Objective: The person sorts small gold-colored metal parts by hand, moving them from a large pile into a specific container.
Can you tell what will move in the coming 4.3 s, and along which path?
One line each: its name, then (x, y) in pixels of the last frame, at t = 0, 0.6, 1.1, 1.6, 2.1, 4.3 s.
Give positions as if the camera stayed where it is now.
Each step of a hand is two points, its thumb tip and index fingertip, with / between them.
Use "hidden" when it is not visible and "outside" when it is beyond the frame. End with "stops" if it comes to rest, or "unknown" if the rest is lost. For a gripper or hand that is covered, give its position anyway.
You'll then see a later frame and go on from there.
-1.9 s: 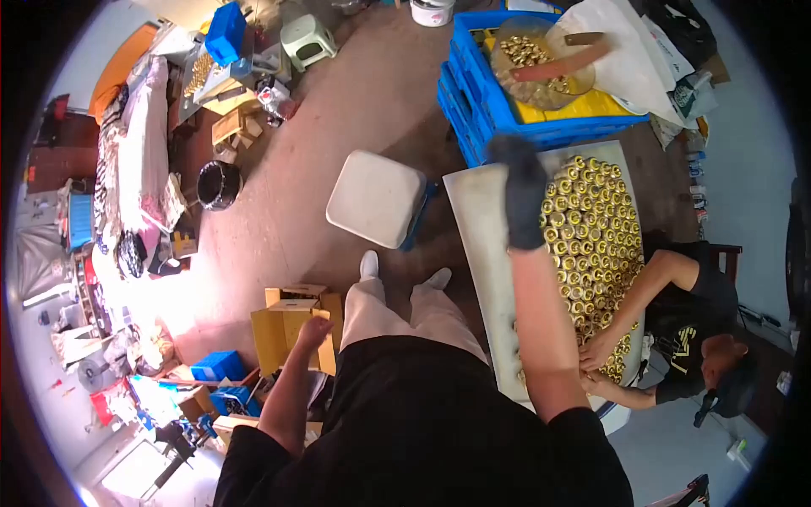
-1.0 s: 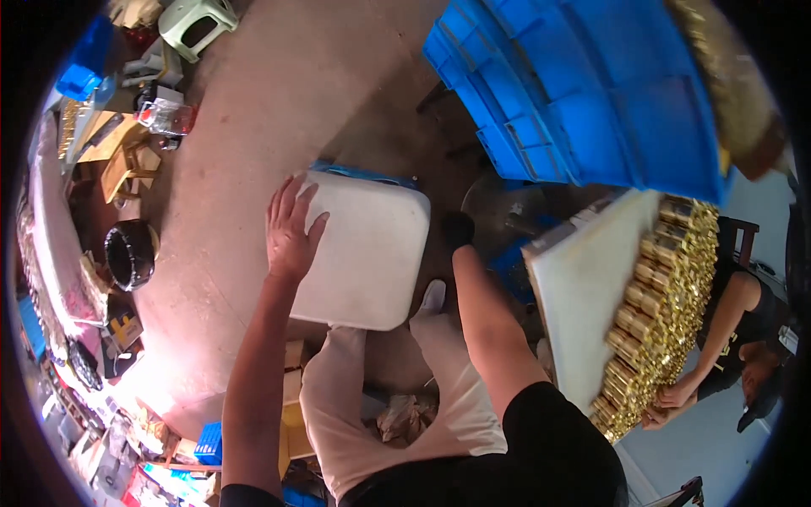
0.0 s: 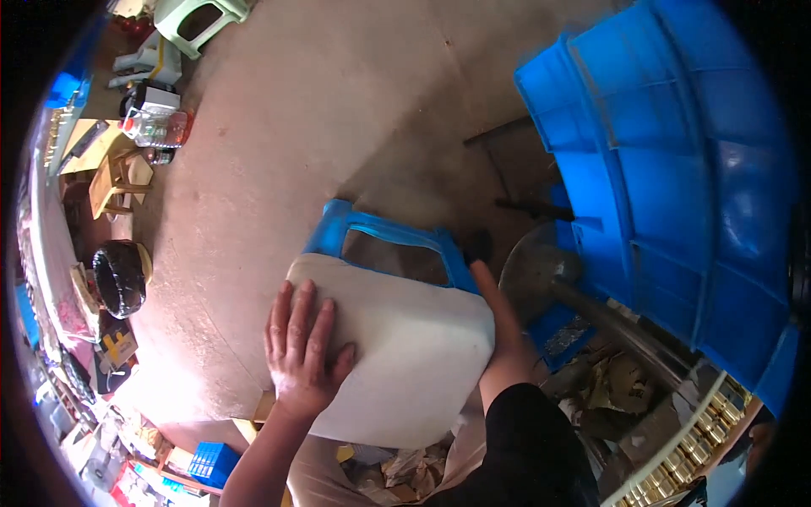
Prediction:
left hand: (351, 343)/(329, 301) (301, 334)/(293, 293) (276, 500)/(269, 500) outside (297, 501)/(292, 485) (268, 475)/(262, 461)
right hand: (459, 231)/(463, 230) (422, 462)/(425, 456) unknown

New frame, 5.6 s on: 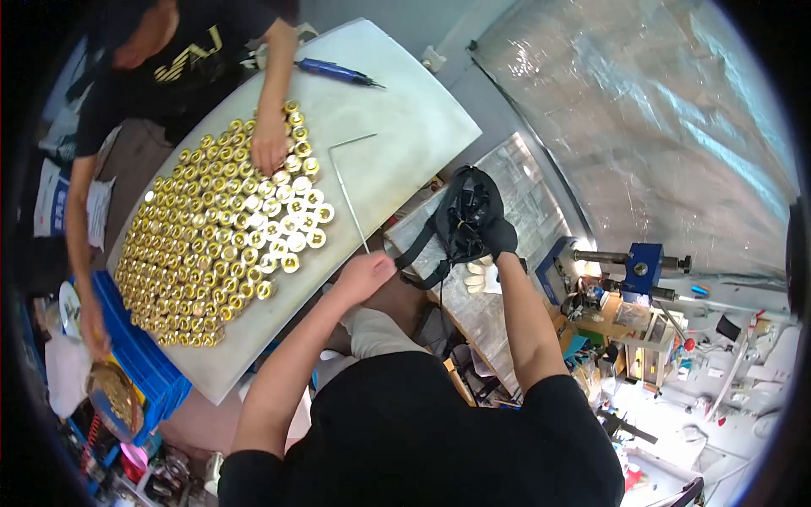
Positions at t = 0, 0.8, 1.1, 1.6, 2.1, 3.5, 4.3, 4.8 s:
round tan bowl of brass parts: (114, 401) (114, 401) (114, 401) (114, 401) (114, 401) (131, 411) (303, 505) outside
black waist bag: (468, 213) (474, 209) (471, 201) (460, 210) (468, 220) (359, 384) (335, 492) outside
left hand: (392, 269)/(390, 269) (474, 230)/(463, 228) (480, 242)/(479, 240) (474, 252)/(474, 245) (367, 302)/(363, 296) (147, 424)/(145, 413) (325, 503)/(321, 499) outside
right hand: (480, 224)/(490, 225) (487, 221)/(492, 208) (489, 221)/(484, 226) (470, 225)/(482, 219) (484, 209)/(485, 213) (401, 331)/(394, 326) (341, 449)/(338, 443) (358, 500)/(354, 489)

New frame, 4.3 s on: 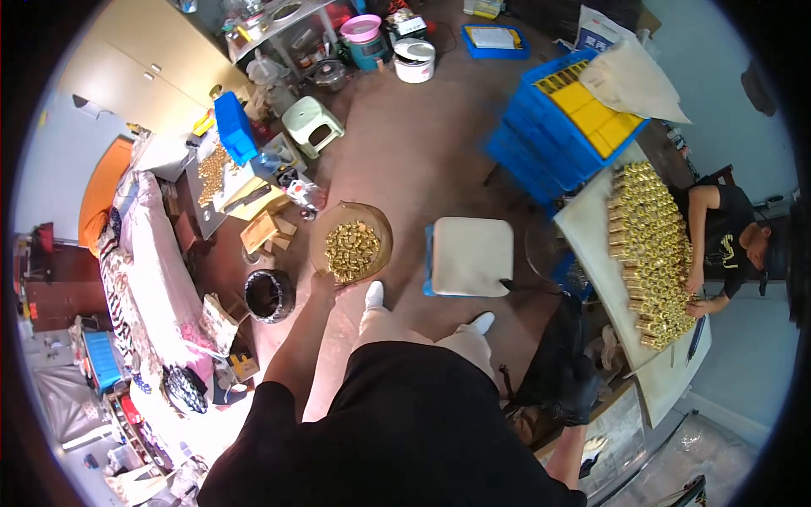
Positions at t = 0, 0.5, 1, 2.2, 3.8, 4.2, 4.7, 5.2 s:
round tan bowl of brass parts: (351, 245) (262, 279) (217, 298) (247, 251) (255, 231) stops
black waist bag: (555, 361) (360, 365) (284, 382) (219, 354) (186, 323) (179, 301) (187, 271) (189, 275)
left hand: (332, 272)/(332, 266) (258, 302)/(259, 293) (214, 320)/(219, 312) (240, 253)/(243, 254) (168, 178)/(168, 160) (184, 158)/(184, 136) (187, 158)/(190, 137) (189, 153)/(190, 134)
right hand: (566, 365)/(569, 362) (457, 366)/(468, 360) (375, 392)/(382, 389) (247, 392)/(255, 396) (201, 351)/(202, 352) (185, 329)/(184, 329) (195, 306)/(198, 309) (197, 313)/(199, 319)

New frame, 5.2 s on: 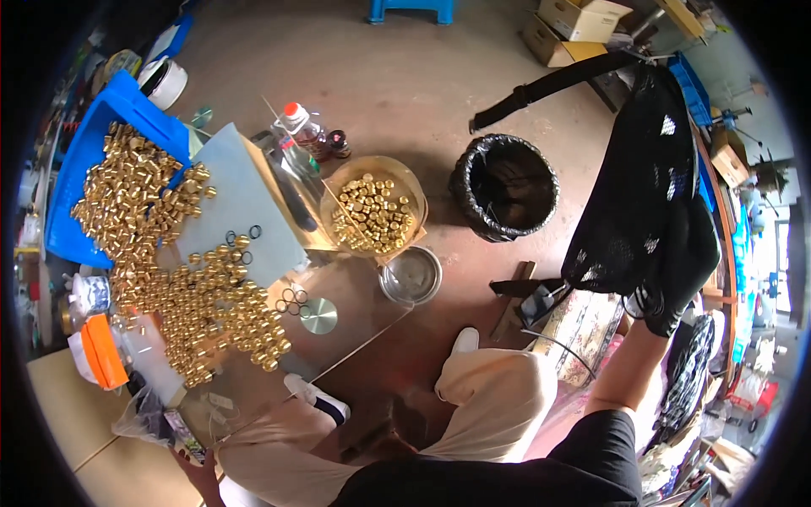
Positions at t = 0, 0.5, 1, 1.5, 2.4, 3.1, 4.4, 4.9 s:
black waist bag: (634, 190) (684, 308) (583, 353) (566, 404) stops
small printed packet: (185, 436) (183, 431) (189, 465) outside hidden hidden hidden hidden
cluster of brass caps: (213, 311) (213, 311) (213, 311) (213, 311) (213, 311) (210, 305) (240, 284) (235, 282)
left hand: (206, 455)/(167, 446) (202, 439)/(179, 436) (208, 475)/(178, 468) outside outside (191, 336)/(157, 301) (282, 335)/(208, 298) (199, 319)/(167, 302)
right hand: (677, 203)/(681, 199) (701, 307)/(705, 304) (593, 336)/(595, 339) (596, 274)/(600, 274) (400, 296)/(404, 280) (301, 327)/(277, 277) (297, 328)/(266, 257) (300, 314)/(266, 261)

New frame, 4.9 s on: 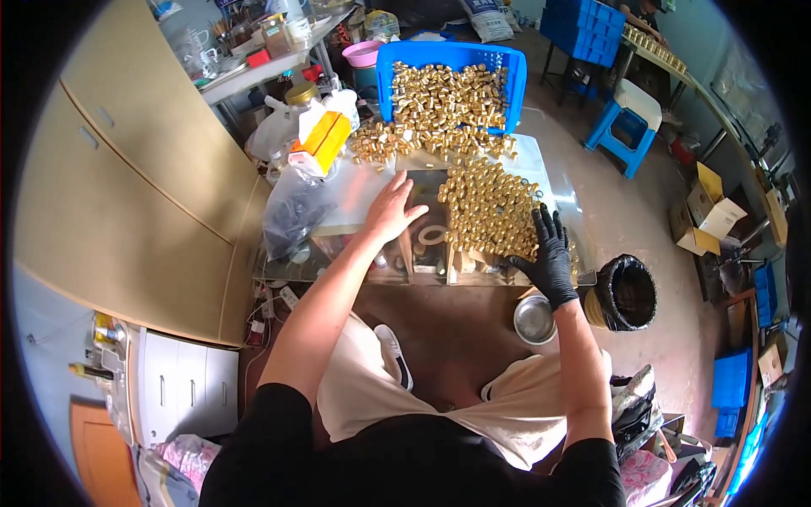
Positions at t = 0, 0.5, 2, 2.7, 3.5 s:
clear plastic bag of black rings: (291, 215) (291, 215) (283, 216) (299, 225) (345, 203)
left hand: (424, 210)/(408, 180) (433, 200)/(429, 193) (321, 208)/(314, 186) (314, 253)/(315, 249) (342, 228)/(319, 198)
right hand: (515, 258)/(539, 209) (512, 256)/(539, 212) (527, 236)/(546, 208) (317, 234)/(318, 228) (370, 176)/(362, 177)

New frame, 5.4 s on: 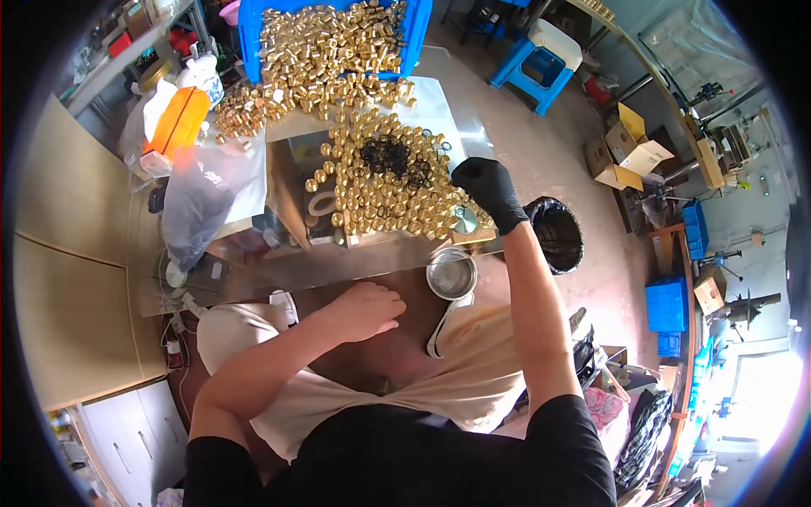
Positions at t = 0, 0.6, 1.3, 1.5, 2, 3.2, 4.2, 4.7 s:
left hand: (392, 327)/(393, 314) (412, 334)/(410, 320) (398, 329)/(401, 323) (400, 330)/(402, 323) (403, 329)/(402, 323) (406, 328)/(408, 316) stops
right hand: (456, 176)/(457, 177) (471, 173)/(473, 168) (476, 180)/(474, 177) (477, 178)/(477, 171) (477, 163)/(479, 156) (453, 164)/(454, 161) (472, 165)/(471, 152) (450, 170)/(449, 167)

